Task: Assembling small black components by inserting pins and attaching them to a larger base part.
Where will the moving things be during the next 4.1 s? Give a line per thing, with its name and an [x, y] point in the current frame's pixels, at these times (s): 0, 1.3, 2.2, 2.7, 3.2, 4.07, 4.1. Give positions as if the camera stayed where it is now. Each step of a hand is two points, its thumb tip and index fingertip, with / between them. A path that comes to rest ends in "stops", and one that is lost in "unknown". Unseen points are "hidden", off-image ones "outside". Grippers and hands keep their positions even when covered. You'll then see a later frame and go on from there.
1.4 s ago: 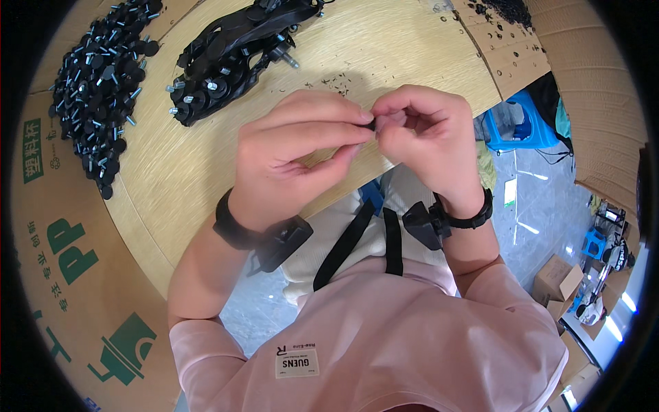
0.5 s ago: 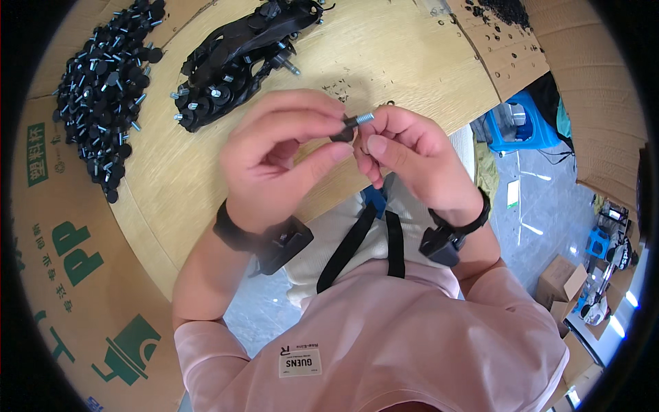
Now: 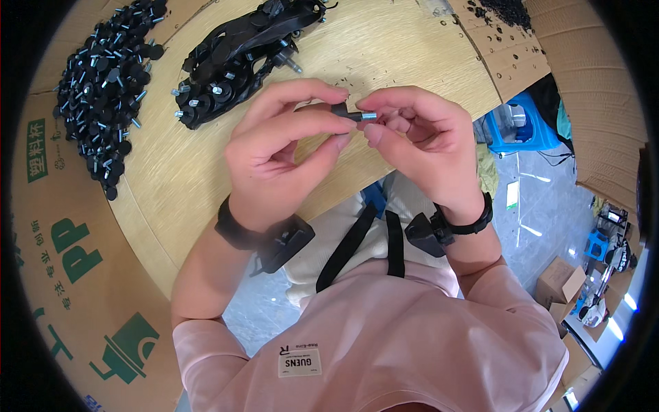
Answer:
black rubber foot with threaded bolt: [349, 113] [353, 127] [342, 115] [360, 130] [332, 101] [335, 109] [319, 99]
left hand: [337, 140]/[348, 121] [352, 146]/[352, 101] [340, 143]/[325, 94] [347, 147]/[339, 96] [323, 115]/[302, 75] [320, 125]/[301, 82] [311, 118]/[289, 78]
right hand: [373, 135]/[364, 103] [371, 131]/[367, 119] [449, 71]/[441, 70] [613, 87]/[611, 85] [339, 125]/[336, 101] [374, 90]/[362, 87] [369, 90]/[357, 88]

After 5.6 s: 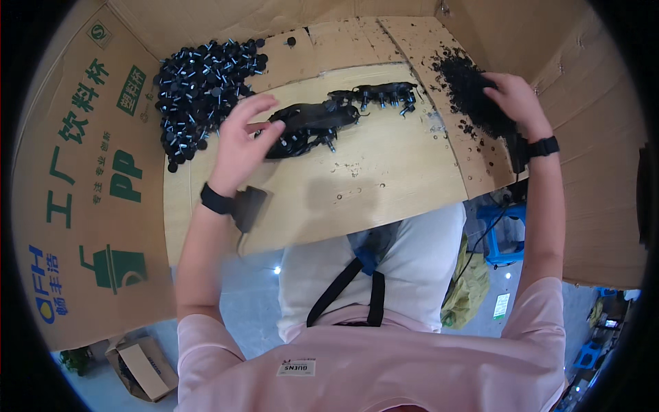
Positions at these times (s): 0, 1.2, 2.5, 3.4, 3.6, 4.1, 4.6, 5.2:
black molded rubber sheet with bolts: [381, 95] [313, 160] [307, 171] [324, 178] [330, 177] [325, 175] stops
black rubber foot with threaded bolt: hidden hidden [325, 155] [351, 158] [371, 143] [315, 144] [316, 149] [314, 142]
left hand: [277, 125]/[277, 101] [279, 171]/[302, 147] [273, 167]/[253, 171] [336, 187]/[343, 162] [337, 188]/[343, 168] [315, 161]/[309, 136] [315, 156]/[311, 146] [312, 154]/[307, 130]
right hand: [490, 88]/[487, 74] [314, 134]/[314, 152] [336, 164]/[348, 150] [358, 159]/[376, 155] [375, 145]/[389, 147] [323, 150]/[325, 140] [323, 153]/[323, 147] [326, 133]/[319, 135]

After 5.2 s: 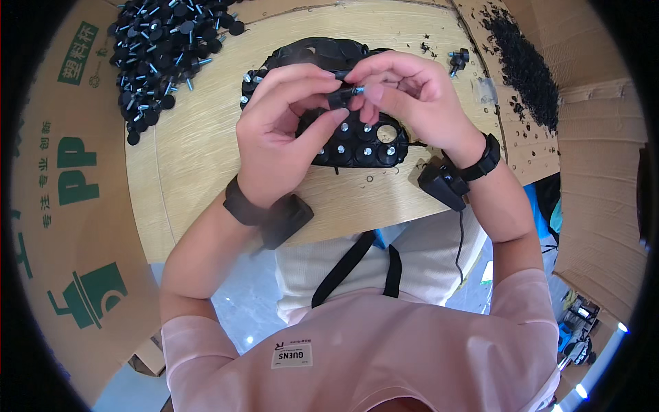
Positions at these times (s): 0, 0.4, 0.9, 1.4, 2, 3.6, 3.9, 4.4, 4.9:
black rubber foot with threaded bolt: [344, 97] [347, 97] [345, 98] [347, 99] [344, 97] [349, 101] [352, 109] [348, 97] [347, 99]
left hand: [338, 115]/[336, 79] [340, 117]/[342, 86] [341, 116]/[337, 78] [334, 116]/[342, 92] [334, 115]/[333, 77] [349, 120]/[343, 90] [346, 125]/[353, 93] [340, 116]/[341, 83] [342, 119]/[342, 84]
right hand: [366, 87]/[352, 87] [363, 107]/[352, 86] [365, 109]/[351, 89] [362, 110]/[353, 92] [363, 104]/[355, 91] [367, 112]/[361, 101] [374, 105]/[360, 96] [371, 102]/[354, 92] [368, 92]/[352, 86]

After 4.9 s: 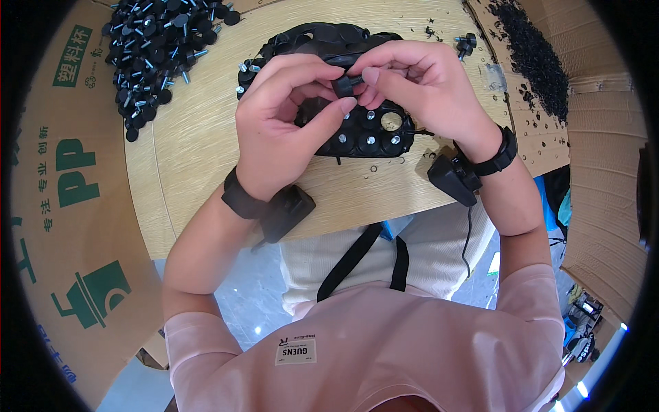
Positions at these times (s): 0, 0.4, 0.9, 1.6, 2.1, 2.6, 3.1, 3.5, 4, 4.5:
left hand: [343, 106]/[341, 69] [341, 106]/[334, 70] [350, 110]/[338, 72] [341, 93]/[336, 62] [321, 90]/[332, 71] [332, 96]/[333, 67] [337, 98]/[333, 64] [344, 109]/[342, 75] [342, 102]/[340, 71] [337, 98]/[330, 65]
right hand: [369, 77]/[352, 71] [374, 75]/[360, 65] [364, 80]/[361, 69] [368, 76]/[369, 69] [378, 60]/[379, 54] [437, 19]/outside [365, 89]/[354, 70] [369, 92]/[360, 76] [359, 86]/[352, 77] [366, 69]/[360, 84]

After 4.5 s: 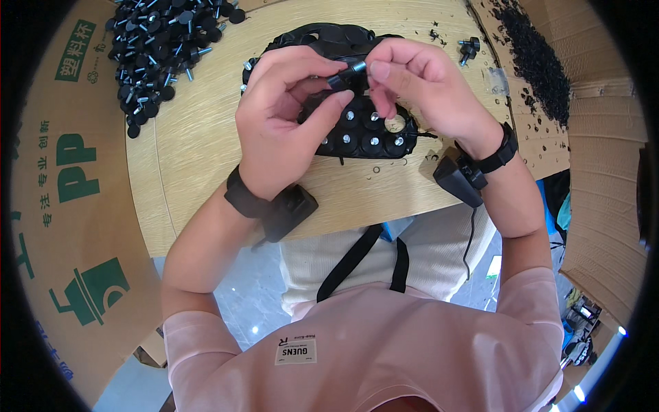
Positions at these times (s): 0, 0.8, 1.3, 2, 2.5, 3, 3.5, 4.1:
black rubber foot with threaded bolt: [345, 76] [351, 87] [353, 99] [350, 81] [354, 101] [362, 101] [369, 101] [391, 107]
left hand: [343, 98]/[336, 66] [348, 105]/[341, 74] [347, 111]/[354, 88] [341, 106]/[332, 71] [337, 117]/[338, 85] [341, 107]/[338, 77] [352, 121]/[351, 95] [316, 87]/[314, 65]
right hand: [372, 70]/[366, 85] [483, 12]/[464, 13] [376, 95]/[371, 84] [605, 85]/[597, 72] [423, 80]/[413, 53] [375, 84]/[370, 89] [403, 74]/[376, 68] [399, 121]/[390, 112]

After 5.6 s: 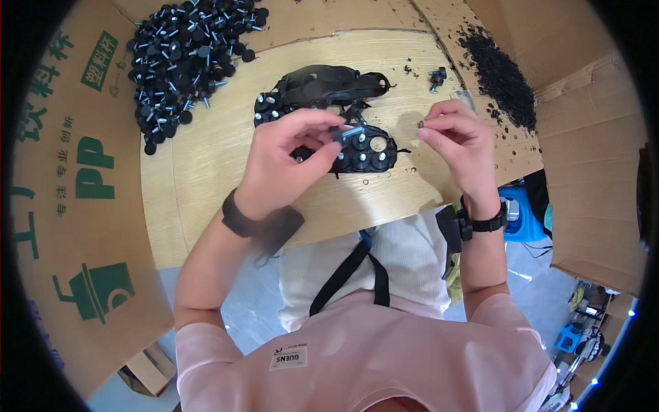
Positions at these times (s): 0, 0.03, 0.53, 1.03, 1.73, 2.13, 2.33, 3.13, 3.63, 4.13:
black rubber foot with threaded bolt: [343, 134] [340, 137] [230, 121] hidden hidden hidden hidden hidden hidden hidden
black rubber foot with threaded bolt: hidden hidden hidden hidden [369, 87] [306, 105] [302, 119] [293, 102] [297, 114] [303, 104]
left hand: [336, 148]/[341, 122] [334, 150]/[339, 125] [228, 130]/[230, 113] [239, 86]/[232, 63] [319, 117]/[314, 77] [303, 125]/[296, 92] [303, 134]/[294, 107] [296, 121]/[285, 90] [292, 124]/[296, 99] [299, 122]/[291, 93]
right hand: [422, 137]/[424, 127] [427, 136]/[431, 127] [434, 170]/[432, 161] [531, 96]/[529, 70] [385, 91]/[370, 76] [319, 108]/[312, 95] [315, 118]/[310, 102] [312, 105]/[305, 108] [316, 112]/[304, 99] [318, 108]/[307, 91]

